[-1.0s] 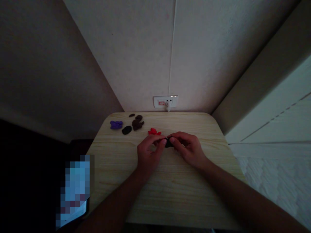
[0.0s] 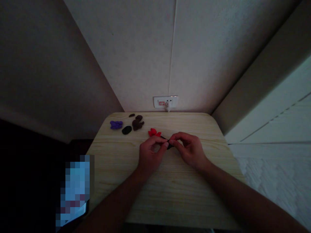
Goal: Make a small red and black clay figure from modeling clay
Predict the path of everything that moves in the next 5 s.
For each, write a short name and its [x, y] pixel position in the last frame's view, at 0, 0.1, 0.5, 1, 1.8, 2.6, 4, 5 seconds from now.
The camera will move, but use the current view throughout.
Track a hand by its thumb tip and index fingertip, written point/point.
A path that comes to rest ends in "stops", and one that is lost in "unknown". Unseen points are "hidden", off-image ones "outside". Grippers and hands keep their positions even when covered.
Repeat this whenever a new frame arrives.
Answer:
left hand: [167, 143]/[167, 143] [168, 143]/[167, 143] [167, 143]/[167, 146] [166, 144]/[166, 146] [167, 143]/[167, 141] [170, 145]/[160, 141] [168, 142]/[168, 145] [173, 143]/[170, 143]

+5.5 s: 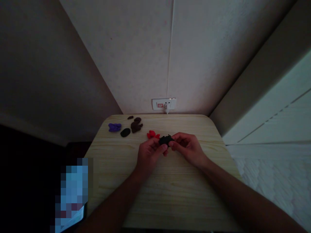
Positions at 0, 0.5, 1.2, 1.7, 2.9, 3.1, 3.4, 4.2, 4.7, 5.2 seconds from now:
black modeling clay lump: [166, 141] [165, 145] [164, 146] [164, 144] [165, 149] [167, 147] [167, 146] [167, 150] [166, 151] [163, 147]
left hand: [168, 145]/[166, 147] [166, 143]/[167, 141] [165, 142]/[166, 142] [165, 140]/[165, 140] [168, 145]/[168, 146] [169, 143]/[168, 140] [169, 142]/[169, 143] [168, 143]/[171, 144] [168, 143]/[170, 146] [163, 140]/[163, 141]
right hand: [168, 144]/[170, 143] [167, 149]/[162, 135] [164, 155]/[160, 140] [166, 151]/[162, 135] [166, 150]/[163, 148] [167, 148]/[164, 141] [171, 146]/[164, 136] [170, 145]/[166, 146] [170, 148]/[163, 147] [166, 152]/[162, 137]

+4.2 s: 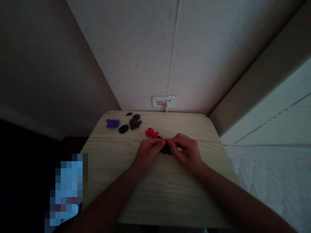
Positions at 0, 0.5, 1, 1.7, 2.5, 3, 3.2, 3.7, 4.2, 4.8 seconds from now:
left hand: [167, 141]/[170, 142] [167, 141]/[168, 144] [161, 138]/[162, 139] [165, 140]/[166, 140] [164, 140]/[166, 141] [163, 138]/[163, 134] [164, 140]/[164, 137] [163, 138]/[161, 136] [165, 140]/[166, 139] [164, 140]/[166, 139]
right hand: [169, 143]/[164, 144] [168, 146]/[162, 145] [165, 150]/[161, 135] [168, 146]/[160, 142] [169, 146]/[160, 141] [167, 145]/[162, 136] [169, 144]/[162, 138] [167, 144]/[164, 133] [168, 144]/[163, 135] [165, 146]/[161, 139]

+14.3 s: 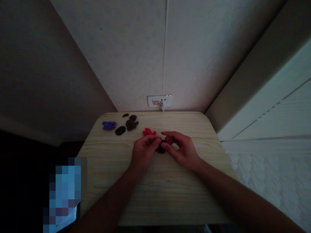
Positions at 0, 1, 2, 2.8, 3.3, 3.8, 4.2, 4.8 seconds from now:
black modeling clay lump: [161, 147] [163, 147] [161, 141] [161, 142] [161, 140] [166, 135] [165, 136] [143, 129]
left hand: [162, 139]/[161, 139] [163, 140]/[162, 137] [159, 137]/[158, 136] [160, 137]/[160, 137] [159, 138]/[156, 135] [163, 142]/[161, 136] [164, 141]/[160, 138] [143, 130]/[141, 131]
right hand: [162, 145]/[160, 134] [164, 141]/[159, 140] [163, 143]/[160, 139] [163, 142]/[161, 138] [161, 143]/[161, 140] [166, 136]/[168, 137] [165, 137]/[167, 140] [174, 127]/[171, 130]

